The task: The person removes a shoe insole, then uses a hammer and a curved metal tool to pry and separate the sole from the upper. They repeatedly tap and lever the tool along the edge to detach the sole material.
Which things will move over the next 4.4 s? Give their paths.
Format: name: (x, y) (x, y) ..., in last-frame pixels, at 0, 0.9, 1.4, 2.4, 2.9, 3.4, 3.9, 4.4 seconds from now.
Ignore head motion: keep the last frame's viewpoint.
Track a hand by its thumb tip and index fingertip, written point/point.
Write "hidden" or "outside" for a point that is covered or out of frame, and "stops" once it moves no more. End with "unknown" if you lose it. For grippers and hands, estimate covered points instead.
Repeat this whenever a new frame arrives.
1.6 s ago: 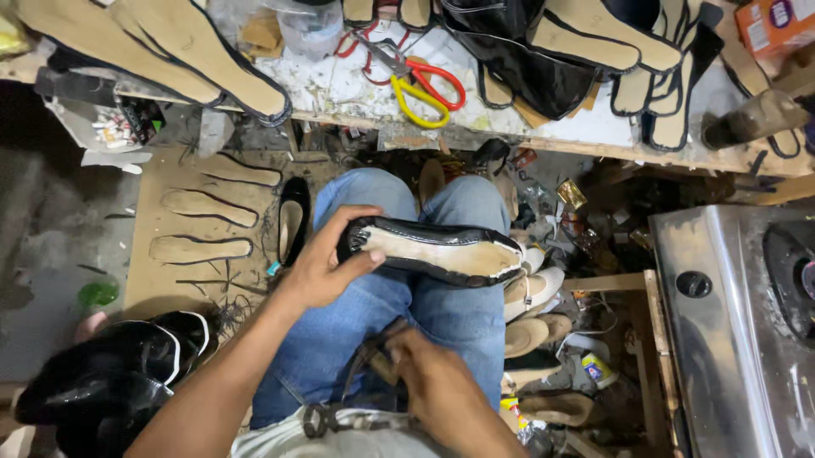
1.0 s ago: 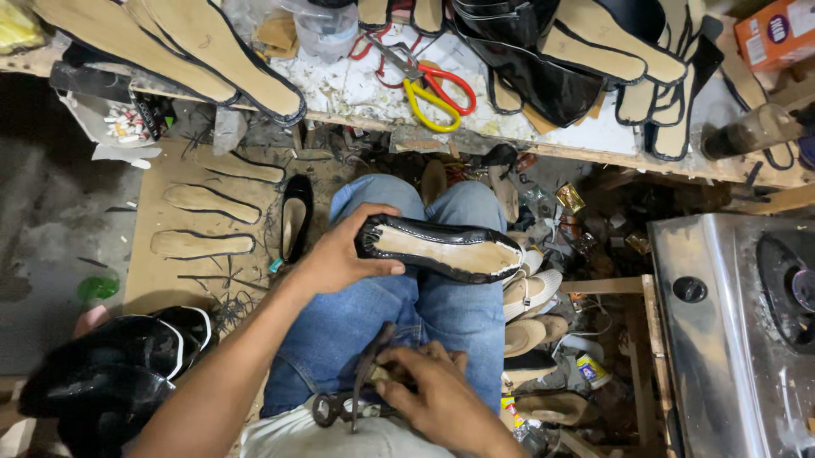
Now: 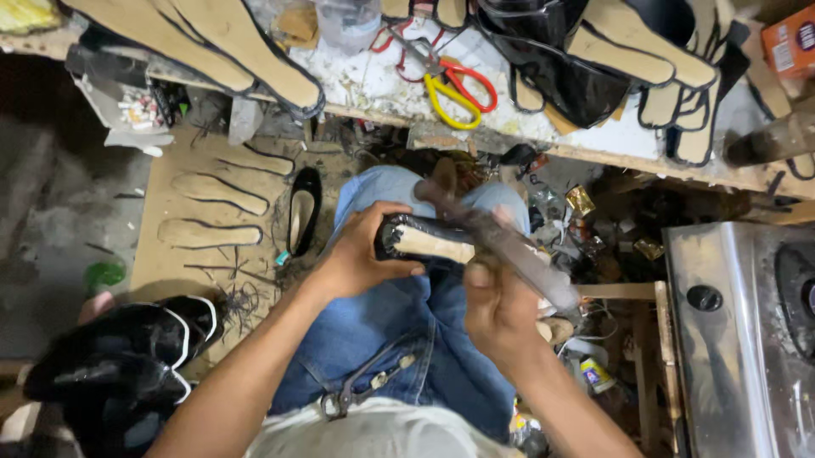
black flat shoe on a wooden last: (448, 246) (455, 233) (454, 236) (447, 247) (448, 243) (449, 225) (306, 216) (278, 175)
cobbler's hammer with black-wrapped handle: (489, 252) (456, 263) (511, 291) (512, 258) (558, 289) (566, 289) (375, 343) (375, 343)
left hand: (416, 274)/(405, 212) (418, 254)/(405, 196) (409, 247)/(401, 203) (451, 280)/(463, 213) (474, 289)/(479, 209) (477, 240)/(483, 171) (226, 121)/(307, 137) (199, 59)/(254, 70)
right hand: (457, 247)/(457, 206) (448, 258)/(451, 229) (498, 311)/(506, 278) (515, 285)/(523, 280) (557, 331)/(549, 318) (562, 313)/(542, 314) (437, 164)/(433, 162) (375, 376)/(366, 358)

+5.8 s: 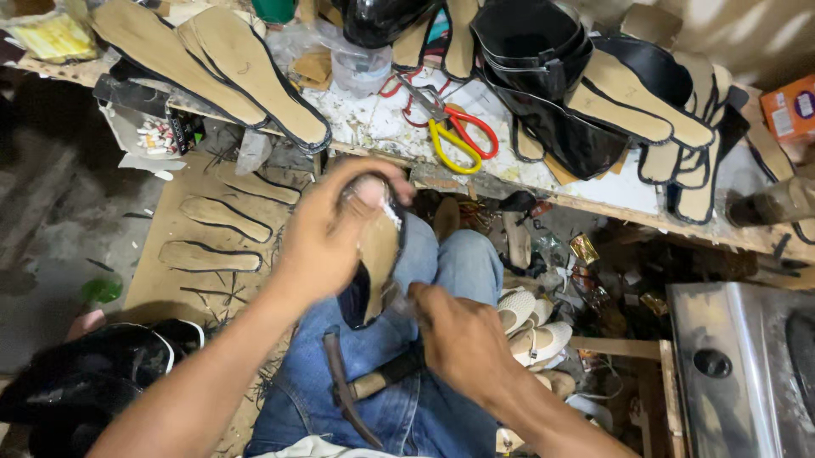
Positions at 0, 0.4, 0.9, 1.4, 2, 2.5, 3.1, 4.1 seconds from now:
black flat shoe on a wooden last: (372, 252) (326, 227) (440, 267) (434, 318) (420, 324) (432, 323) stops
dark metal pincers: (400, 303) (475, 111) (486, 119) stops
stack of glossy black shoe uppers: (548, 87) (548, 87) (548, 87) (548, 87) (548, 87) (549, 84) (563, 77) (621, 30)
left hand: (380, 185)/(399, 177) (269, 144)/(321, 144) (426, 313)/(429, 224) (380, 341)/(393, 274) (360, 338)/(391, 298) (373, 333)/(395, 297) (370, 331)/(394, 290) (591, 121)/outside
right hand: (426, 319)/(421, 287) (473, 133)/(484, 104) (489, 257)/(519, 222) (533, 288)/(524, 282) (612, 181)/(619, 173) (603, 175)/(616, 165) (603, 159)/(631, 131) (703, 91)/(695, 73)

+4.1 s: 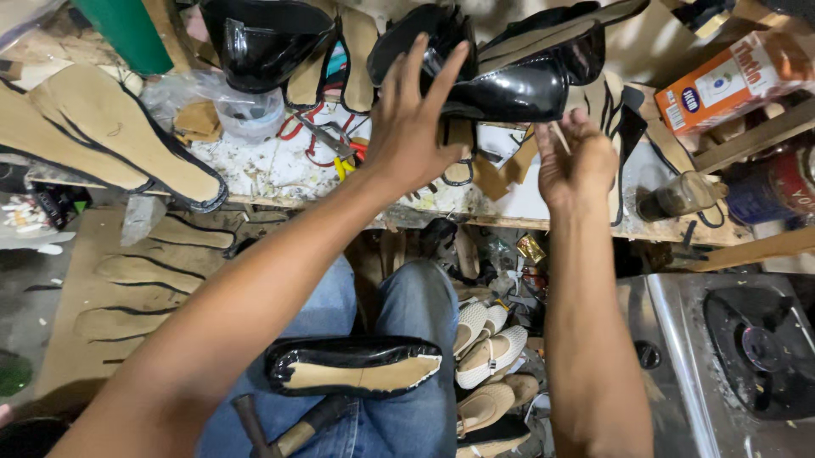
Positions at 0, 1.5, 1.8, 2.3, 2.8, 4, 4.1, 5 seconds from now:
black flat shoe on a wooden last: (354, 366) (354, 366) (357, 371) (353, 338) (351, 342) (359, 337) stops
tan cardboard strip: (522, 159) (494, 268) (474, 324) (420, 335) (348, 349) (372, 339) (372, 344) (372, 349)
stack of glossy black shoe uppers: (474, 66) (472, 116) stops
left hand: (479, 147)/(482, 23) (456, 296)/(450, 298) (299, 425)/(346, 348) (314, 350)/(316, 295) (322, 358)/(319, 303) (385, 389)/(396, 309) (376, 390)/(389, 312) (367, 384)/(392, 317)
right hand: (582, 105)/(574, 87) (474, 294)/(476, 267) (480, 307)/(478, 301) (437, 332)/(445, 320) (353, 348)/(344, 331) (417, 367)/(432, 349) (409, 376)/(424, 358) (407, 359)/(426, 331)

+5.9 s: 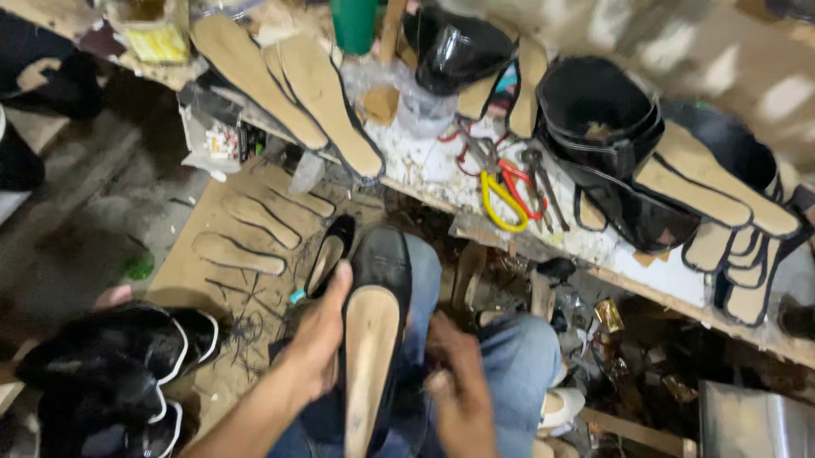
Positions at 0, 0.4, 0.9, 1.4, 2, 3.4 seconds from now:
black flat shoe on a wooden last: (374, 333) (418, 381) (434, 412) (376, 356) (349, 248) hidden
left hand: (347, 270)/(394, 295) (397, 368)/(402, 359) (406, 410)/(422, 393) (329, 456)/(338, 339) (357, 269)/(341, 239) (356, 272)/(364, 240)
right hand: (428, 365)/(447, 308) (509, 313)/(483, 295) (543, 327)/(491, 312) (421, 339)/(438, 301) (445, 371)/(435, 355) (431, 391)/(434, 381)

